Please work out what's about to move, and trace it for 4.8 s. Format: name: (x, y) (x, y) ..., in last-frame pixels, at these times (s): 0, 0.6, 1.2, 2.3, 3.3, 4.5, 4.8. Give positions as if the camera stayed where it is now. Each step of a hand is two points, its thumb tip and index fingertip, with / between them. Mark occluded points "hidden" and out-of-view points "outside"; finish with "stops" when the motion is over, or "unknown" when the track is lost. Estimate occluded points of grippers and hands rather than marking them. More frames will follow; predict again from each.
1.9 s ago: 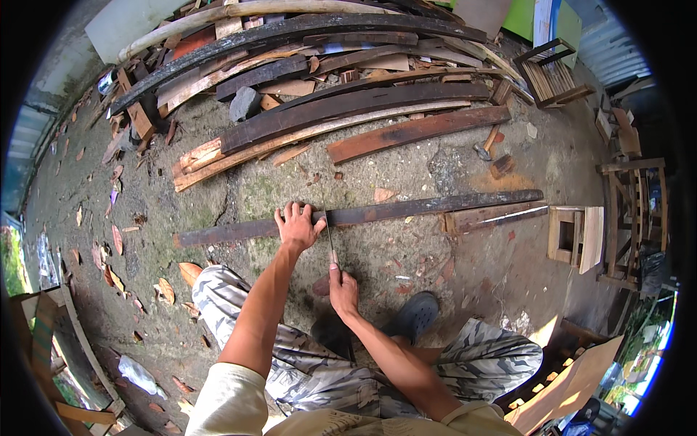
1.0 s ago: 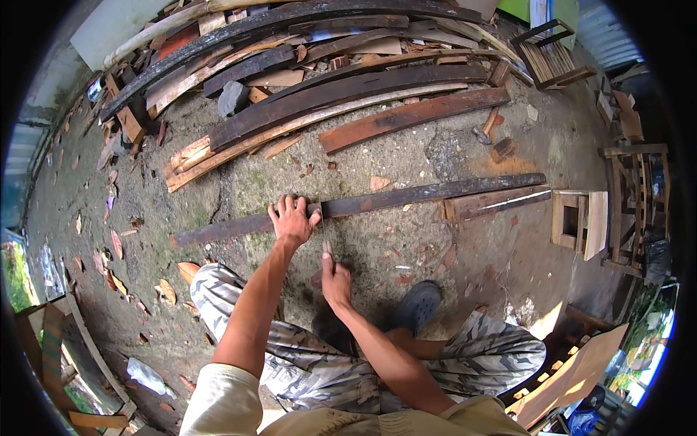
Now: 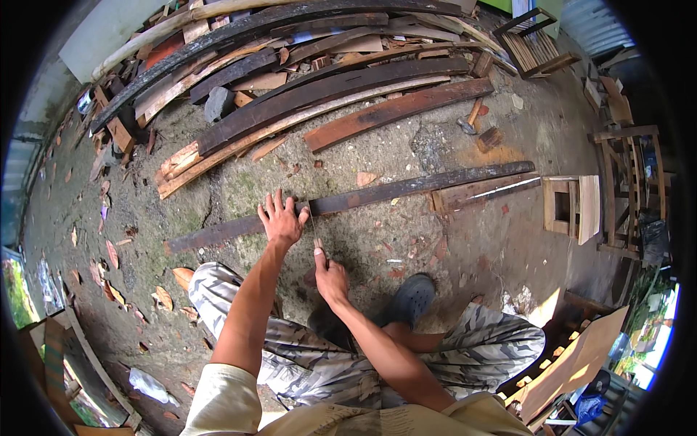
long dark wooden beam: (342, 202) (343, 201) (368, 199) (488, 256) (628, 378) (525, 182) (507, 183)
hand saw with wooden handle: (314, 226) (413, 263) (452, 175) (554, 145) (644, 153) (590, 91) (579, 67)
left hand: (307, 209)/(291, 201) (313, 202)/(297, 197) (367, 184)/(359, 213) (489, 247)/(463, 259) (630, 334)/(575, 421) (537, 234)/(528, 223) (519, 226)/(508, 217)
right hand: (317, 256)/(323, 274) (415, 284)/(419, 301) (485, 224)/(494, 228) (586, 220)/(593, 190) (649, 230)/(621, 204) (602, 109)/(594, 110) (595, 92)/(586, 91)

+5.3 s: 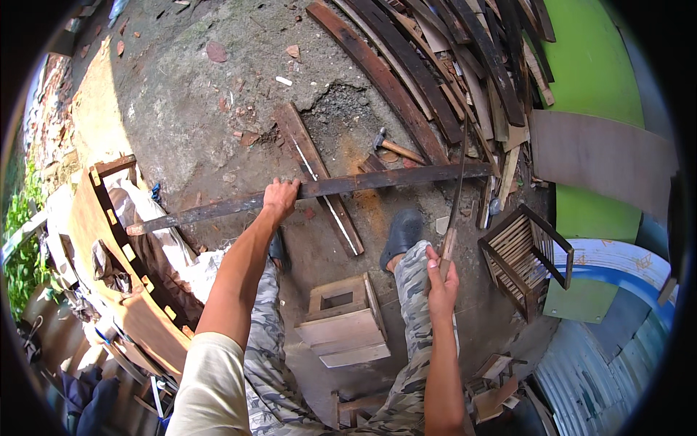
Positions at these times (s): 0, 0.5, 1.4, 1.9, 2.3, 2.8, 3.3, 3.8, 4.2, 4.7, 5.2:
long dark wooden beam: (300, 191) (303, 191) (305, 180) (306, 179) (310, 188) (318, 187) (302, 197) (284, 219) (306, 194) (312, 190) (314, 190)
hand saw with wooden handle: (456, 202) (406, 204) (395, 214) (370, 213) (364, 216) (364, 218) (362, 220) (320, 228) (357, 224) (372, 219) (367, 240)
left hand: (287, 201)/(292, 188) (281, 206)/(283, 192) (314, 193)/(302, 170) (298, 184)/(301, 176) (301, 192)/(303, 184) (308, 195)/(316, 173) (303, 214)/(296, 199) (274, 221)/(265, 215) (324, 185)/(313, 176) (346, 181)/(332, 167) (344, 176)/(323, 166)
right hand: (432, 261)/(432, 250) (409, 253)/(417, 249) (415, 262)/(426, 258) (392, 267)/(387, 270) (380, 269)/(376, 271) (374, 263)/(371, 265) (364, 254)/(360, 255) (331, 255)/(330, 256) (366, 259)/(366, 264) (379, 276)/(388, 268) (377, 289)/(389, 271)

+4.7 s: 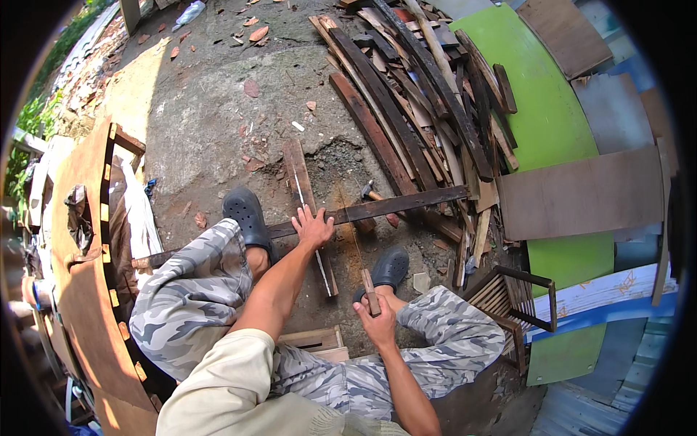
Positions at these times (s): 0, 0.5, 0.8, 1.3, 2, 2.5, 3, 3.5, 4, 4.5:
hand saw with wooden handle: (357, 242) (352, 255) (351, 265) (351, 261) (344, 237) (347, 251) (348, 258) (347, 254) (339, 222) (338, 211)
right hand: (358, 304)/(368, 299) (357, 311)/(370, 293) (358, 314)/(368, 297) (354, 308)/(362, 289) (346, 284)/(354, 264) (350, 295)/(360, 271) (352, 307)/(363, 283) (352, 300)/(360, 273) (348, 265)/(354, 241) (343, 251)/(347, 230)

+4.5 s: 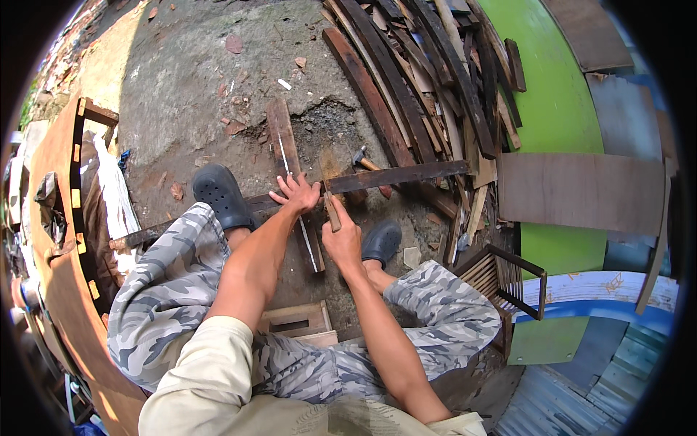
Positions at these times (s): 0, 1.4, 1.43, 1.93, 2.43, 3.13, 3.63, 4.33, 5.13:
hand saw with wooden handle: (326, 183) (334, 244) (335, 247) (333, 215) (333, 194) (336, 229) (321, 173) (329, 193) (326, 184)
left hand: (318, 185)/(299, 175) (313, 190)/(295, 180) (313, 190)/(295, 180) (306, 208)/(303, 177) (304, 220)/(303, 191) (284, 244)/(285, 217) (286, 241)/(284, 217) (311, 220)/(296, 181) (318, 229)/(298, 182)
right hand: (331, 228)/(336, 204) (340, 296)/(348, 263) (341, 301)/(349, 267) (343, 268)/(350, 237) (341, 237)/(349, 211) (345, 284)/(352, 251) (318, 221)/(327, 192) (333, 238)/(339, 210) (335, 229)/(341, 204)

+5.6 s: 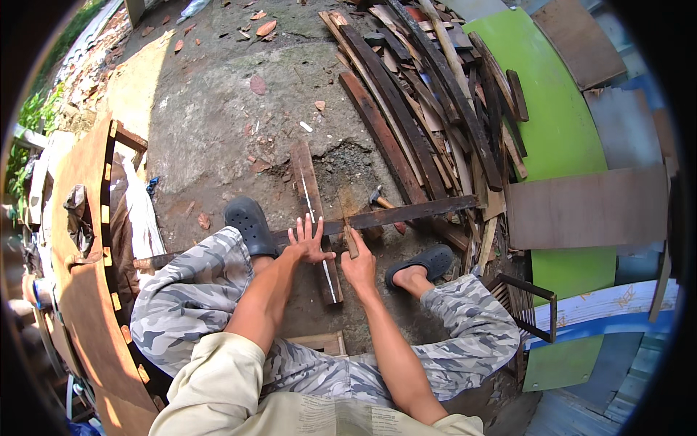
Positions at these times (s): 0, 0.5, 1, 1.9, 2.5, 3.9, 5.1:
hand saw with wooden handle: (344, 216) (344, 243) (353, 265) (343, 212) (343, 211) (343, 230) (339, 216)
right hand: (348, 256)/(353, 232) (355, 292)/(361, 264) (364, 319)/(370, 290) (349, 253)/(356, 229) (346, 253)/(352, 230) (350, 278)/(355, 252) (348, 261)/(355, 236)

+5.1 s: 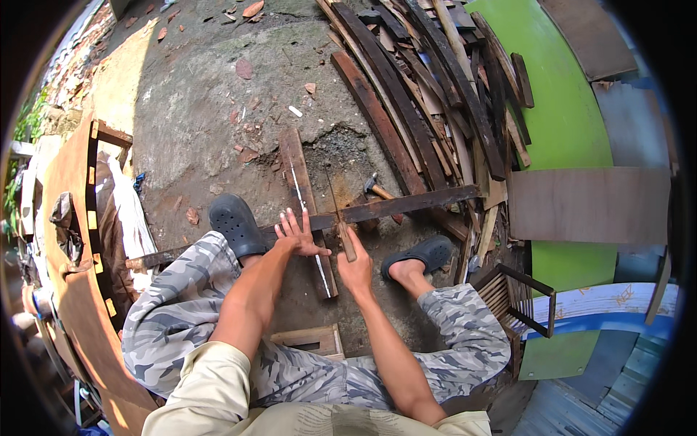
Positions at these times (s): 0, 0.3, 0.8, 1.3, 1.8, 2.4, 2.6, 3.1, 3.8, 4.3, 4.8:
hand saw with wooden handle: (338, 210) (349, 265) (354, 271) (341, 238) (344, 208) (342, 211) (351, 267) (339, 232) (350, 264) (339, 225) (341, 206)
right hand: (346, 259)/(354, 232) (358, 316)/(364, 286) (363, 329)/(369, 299) (349, 285)/(357, 256) (343, 247)/(350, 223) (348, 257)/(354, 231) (357, 319)/(364, 289) (347, 279)/(354, 249) (360, 318)/(365, 287) (349, 274)/(354, 247) (344, 242)/(351, 218)

